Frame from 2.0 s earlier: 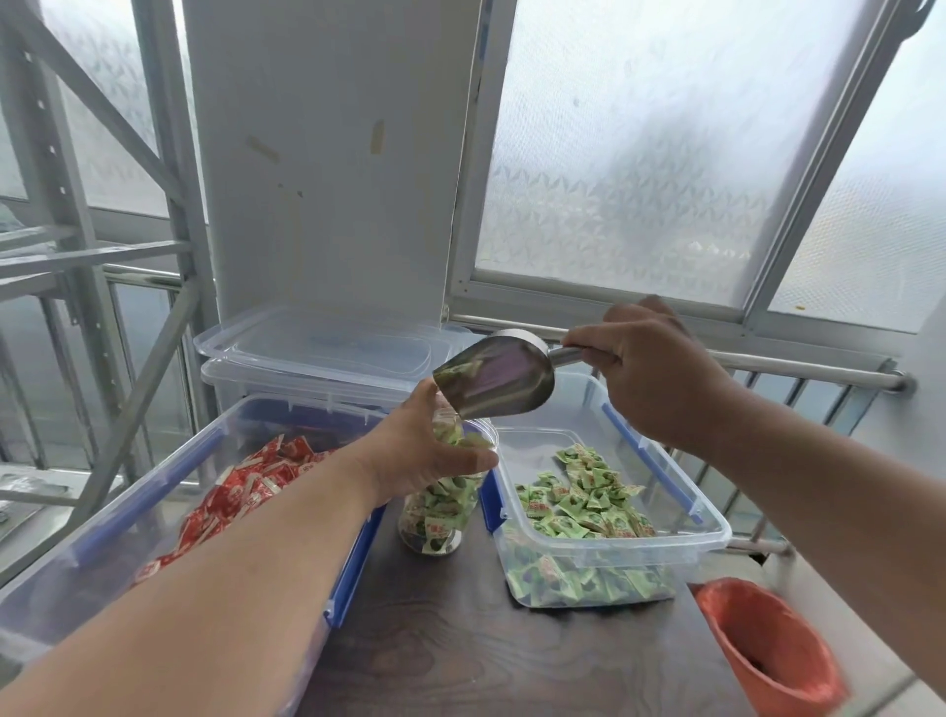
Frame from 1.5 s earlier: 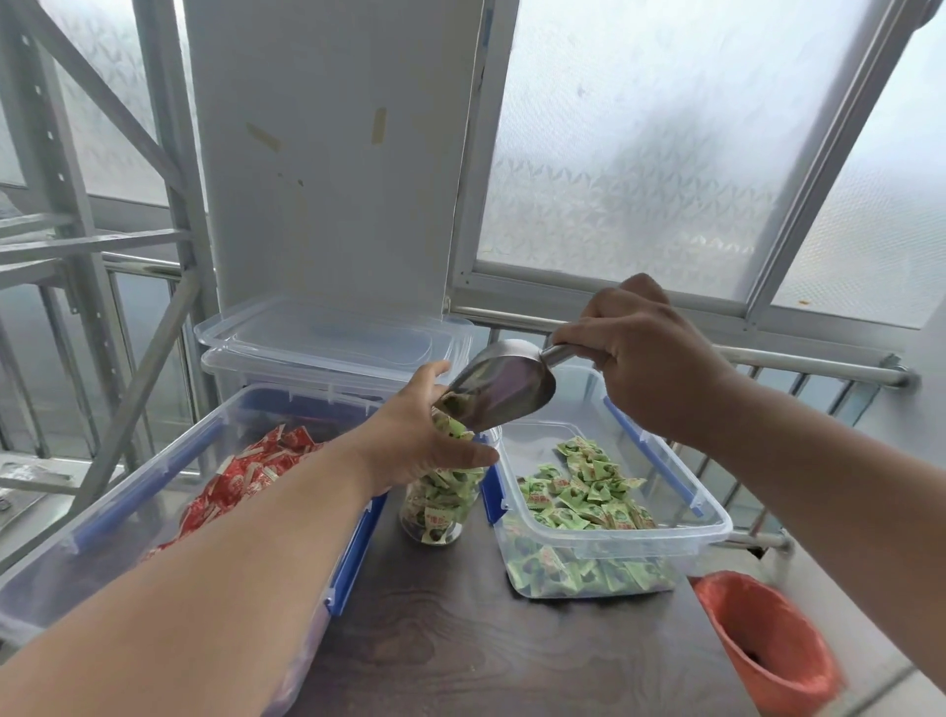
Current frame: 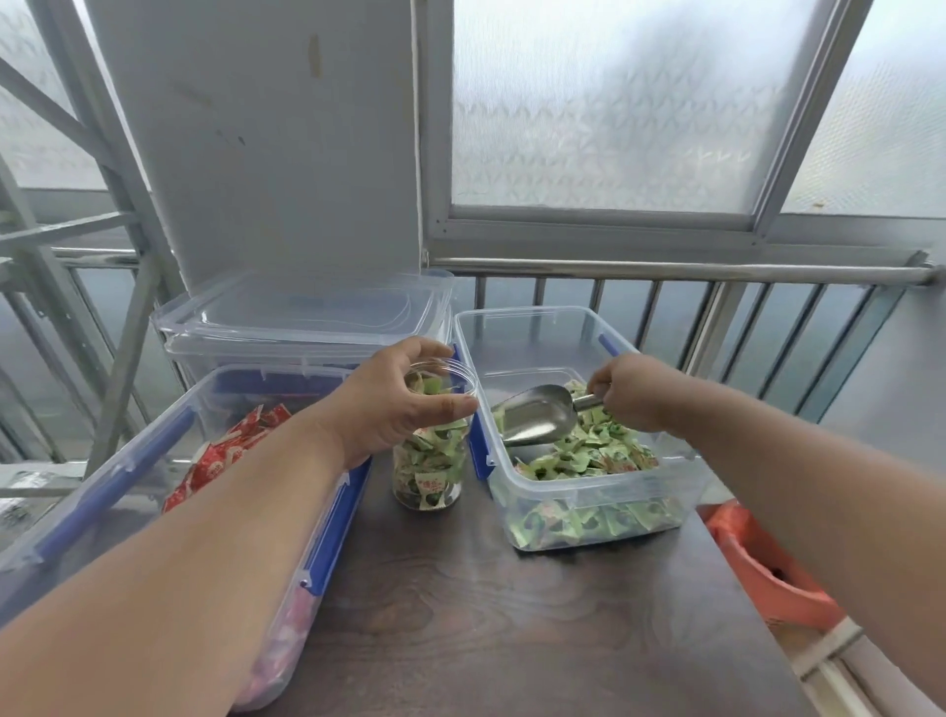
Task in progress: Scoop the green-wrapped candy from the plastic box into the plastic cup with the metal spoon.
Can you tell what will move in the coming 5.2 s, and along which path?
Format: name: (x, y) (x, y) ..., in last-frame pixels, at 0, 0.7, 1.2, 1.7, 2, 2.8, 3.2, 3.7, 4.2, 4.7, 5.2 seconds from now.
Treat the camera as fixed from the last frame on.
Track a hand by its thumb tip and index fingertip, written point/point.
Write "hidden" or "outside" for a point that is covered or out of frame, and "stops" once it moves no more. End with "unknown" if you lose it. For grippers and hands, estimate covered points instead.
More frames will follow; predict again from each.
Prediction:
metal scoop: (541, 414) (544, 360) (528, 316) (480, 329) (479, 315) (556, 374) (557, 395) (587, 406) (551, 424) (547, 426) (542, 396)
scoopful of green-wrapped candy: hidden (498, 348) (484, 325) (432, 374) hidden hidden hidden hidden hidden hidden hidden
scoopful of green-wrapped candy: hidden hidden hidden hidden hidden hidden hidden hidden hidden (507, 435) (502, 406)
left hand: (480, 400)/(455, 349) (479, 401)/(454, 347) (480, 405)/(441, 335) (482, 402)/(429, 315) (463, 364)/(440, 344) (473, 427)/(456, 363) (477, 421)/(456, 361) stops
right hand: (613, 395)/(597, 404) (606, 378)/(600, 400) (609, 320)/(597, 334) (560, 290)/(553, 290) (572, 285)/(560, 276) (633, 381)/(605, 370) (653, 339)/(602, 349) (671, 358)/(643, 370) (636, 381)/(607, 398) (590, 411)/(607, 425) (609, 379)/(609, 399)

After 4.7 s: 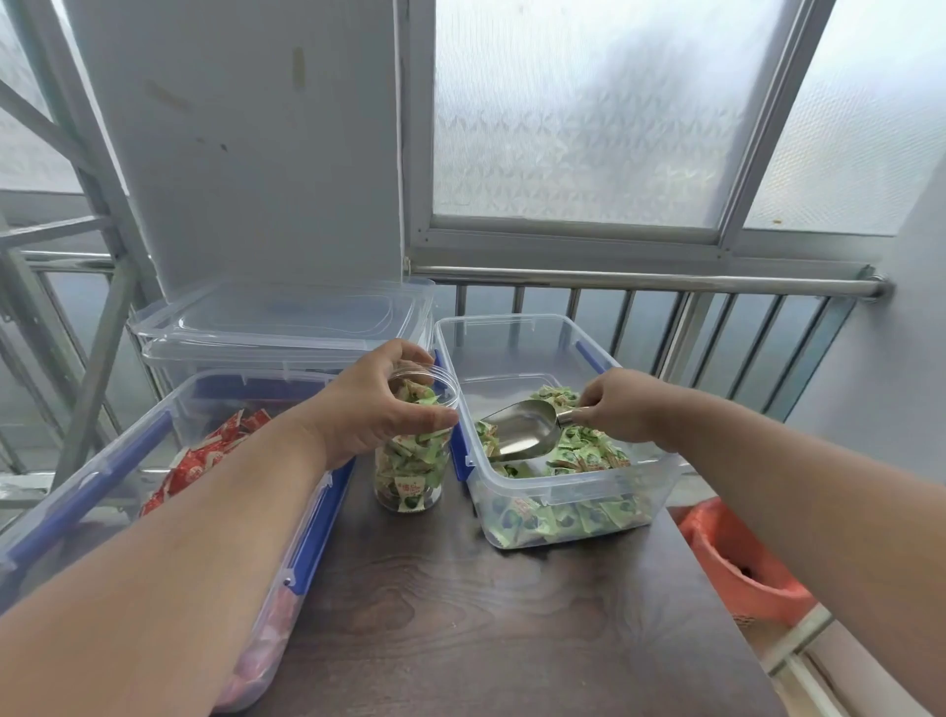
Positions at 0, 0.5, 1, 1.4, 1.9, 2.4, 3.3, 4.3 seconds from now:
metal scoop: (525, 429) (520, 399) (507, 341) (468, 329) (492, 311) (585, 358) (554, 401) (524, 418)
scoopful of green-wrapped candy: (486, 438) (482, 409) (456, 345) (410, 373) hidden hidden hidden hidden
left hand: (463, 420)/(437, 365) (459, 420)/(438, 363) (458, 414)/(429, 353) (459, 402)/(424, 346) (426, 383)/(428, 382) (454, 424)/(437, 364) stops
right hand: (566, 413)/(582, 427) (584, 382)/(583, 402) (579, 327)/(577, 341) (539, 284)/(535, 300) (569, 276)/(564, 281) (648, 349)/(644, 357) (594, 375)/(597, 384) (584, 383)/(589, 403)

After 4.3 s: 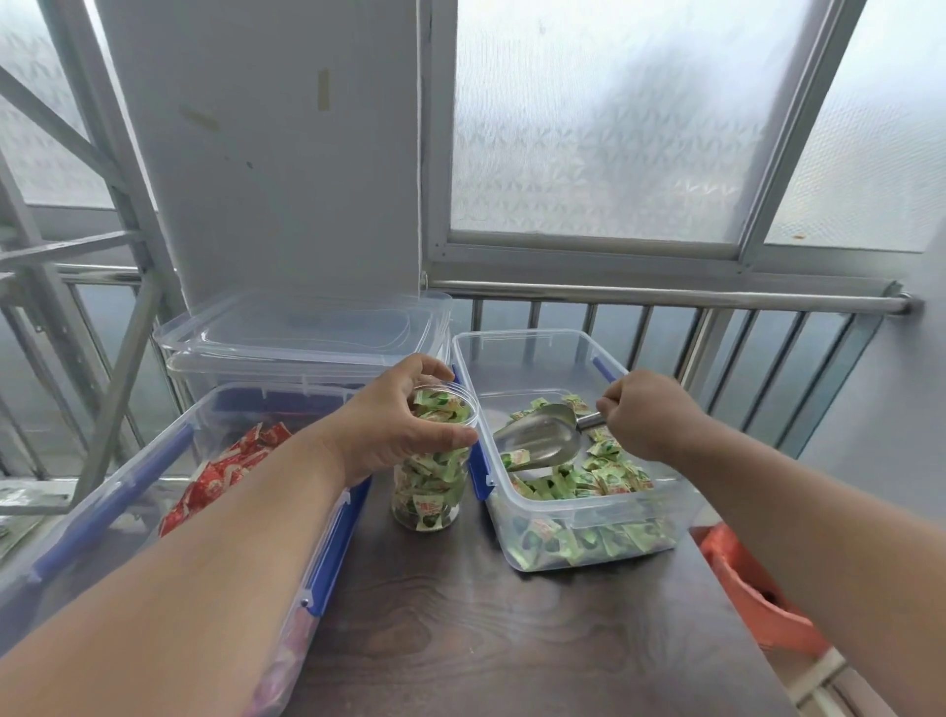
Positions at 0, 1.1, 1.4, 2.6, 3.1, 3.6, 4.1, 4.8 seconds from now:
metal scoop: (542, 436) (523, 417) (511, 404) (504, 396) (504, 385) (511, 346) (497, 352) (499, 330)
scoopful of green-wrapped candy: hidden (490, 397) (486, 390) (490, 385) (490, 372) (471, 339) (463, 378) (438, 403)
left hand: (477, 439)/(457, 382) (477, 437)/(456, 382) (476, 437)/(458, 381) (477, 437)/(457, 381) (476, 436)/(455, 381) (482, 432)/(444, 358) (461, 377)/(436, 347) (440, 377)/(437, 385)
right hand: (604, 402)/(608, 422) (582, 453)/(574, 456) (555, 423)/(545, 422) (526, 446)/(520, 448) (530, 429)/(522, 434) (589, 360)/(583, 390) (590, 325)/(596, 350) (598, 304)/(597, 325)

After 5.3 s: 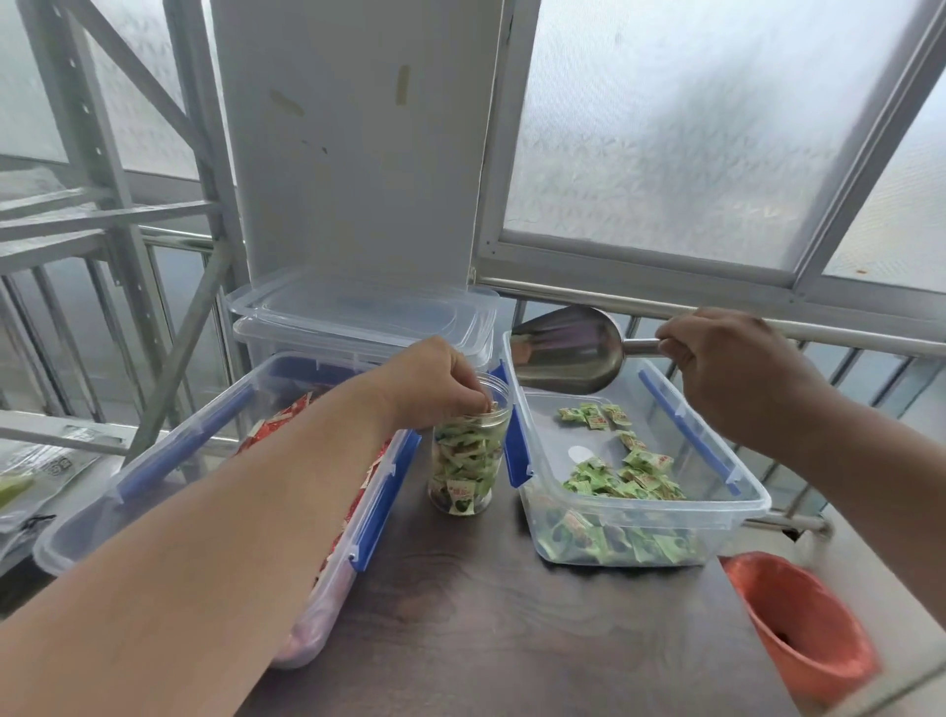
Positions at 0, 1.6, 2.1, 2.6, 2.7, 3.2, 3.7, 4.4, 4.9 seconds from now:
metal scoop: (573, 349) (607, 421) (555, 413) (543, 394) (544, 394) (567, 345) (535, 360) (529, 333) (612, 372)
scoopful of green-wrapped candy: hidden hidden hidden (527, 382) (527, 382) (533, 335) (503, 377) (484, 387) (488, 391)
left hand: (487, 401)/(490, 408) (501, 433)/(505, 375) (501, 435)/(503, 377) (504, 431)/(506, 372) (506, 432)/(505, 372) (504, 433)/(479, 348) (508, 422)/(471, 346) (490, 393)/(473, 372) (506, 411)/(480, 362)
right hand: (677, 346)/(672, 361) (674, 392)/(679, 405) (609, 421)/(609, 439) (560, 442)/(557, 437) (575, 433)/(562, 433) (621, 380)/(611, 406) (617, 378)/(621, 407) (609, 349)/(623, 368) (680, 387)/(686, 406)

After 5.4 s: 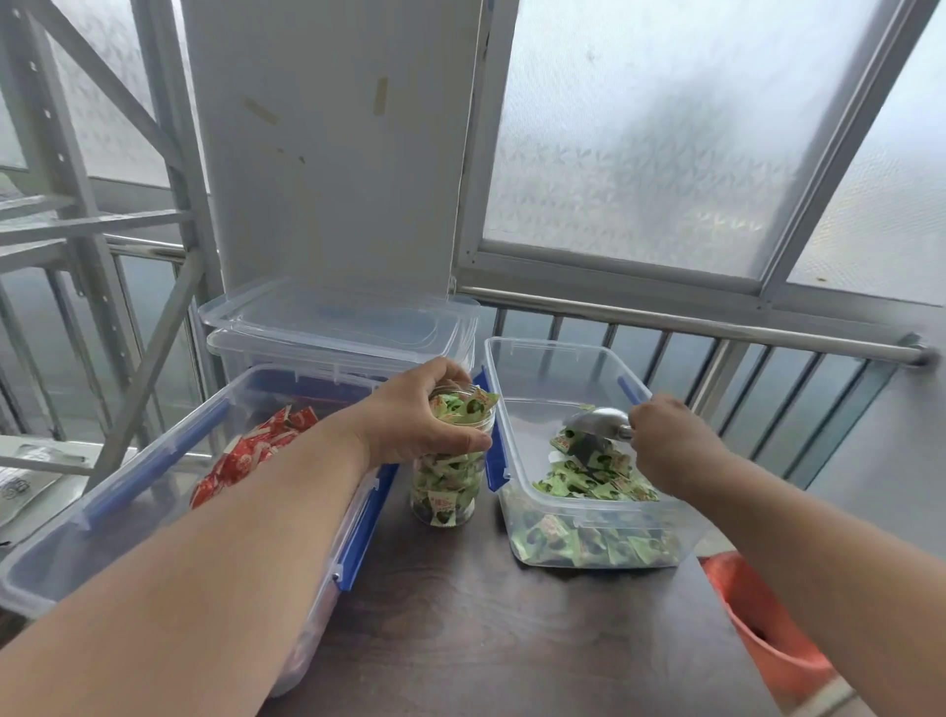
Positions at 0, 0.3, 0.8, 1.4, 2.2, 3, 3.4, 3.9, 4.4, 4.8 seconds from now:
metal scoop: (599, 429) (600, 406) (590, 413) (548, 437) (524, 403) (548, 365) (528, 368) (516, 358) (537, 358) (539, 361)
scoopful of green-wrapped candy: hidden hidden hidden (518, 429) (515, 395) (523, 359) (502, 383) (492, 380) (524, 380) (519, 380)
left hand: (487, 443)/(474, 389) (490, 440)/(475, 388) (488, 439)/(476, 389) (488, 439)/(476, 390) (489, 439)/(476, 388) (492, 440)/(463, 364) (489, 409)/(474, 347) (470, 389)/(472, 380) (456, 381)/(459, 388) (456, 396)/(464, 402)
right hand: (647, 437)/(638, 440) (646, 414)/(639, 419) (637, 394)/(650, 414) (604, 443)/(600, 445) (547, 441)/(533, 448) (591, 362)/(608, 409) (572, 351)/(626, 387) (564, 334)/(613, 362) (585, 336)/(636, 368) (588, 342)/(637, 382)

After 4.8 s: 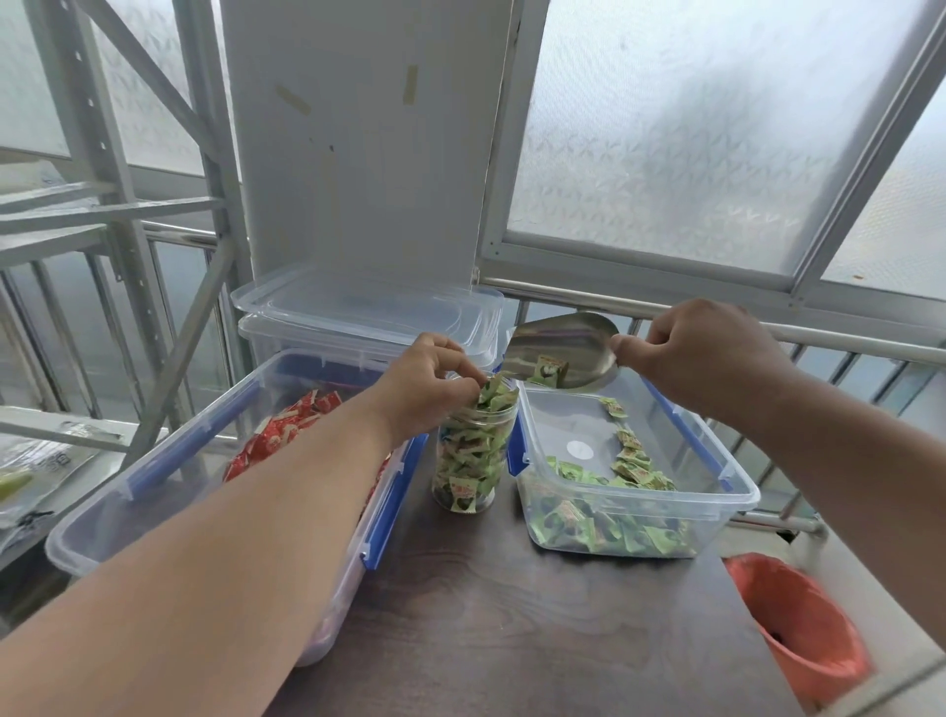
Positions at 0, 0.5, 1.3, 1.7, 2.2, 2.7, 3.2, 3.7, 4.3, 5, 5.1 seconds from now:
metal scoop: (566, 352) (557, 326) (521, 346) (521, 340) (571, 350) (643, 369) (624, 392) (642, 414) (583, 400) (590, 433) (578, 426)
scoopful of green-wrapped candy: (545, 371) (537, 346) (501, 367) (492, 392) hidden hidden hidden hidden hidden hidden hidden
left hand: (482, 385)/(490, 391) (491, 376)/(493, 374) (491, 356)/(497, 339) (490, 368)/(489, 372) (479, 374)/(490, 376) (510, 434)/(495, 368) (507, 432)/(497, 376) stops
right hand: (617, 334)/(666, 375) (610, 311)/(650, 356) (565, 330)/(605, 368) (565, 340)/(608, 363) (613, 358)/(642, 386) (681, 406)/(680, 399) (671, 412)/(650, 406) (686, 418)/(677, 407) (648, 416)/(619, 419) (671, 418)/(663, 441) (650, 420)/(640, 439)

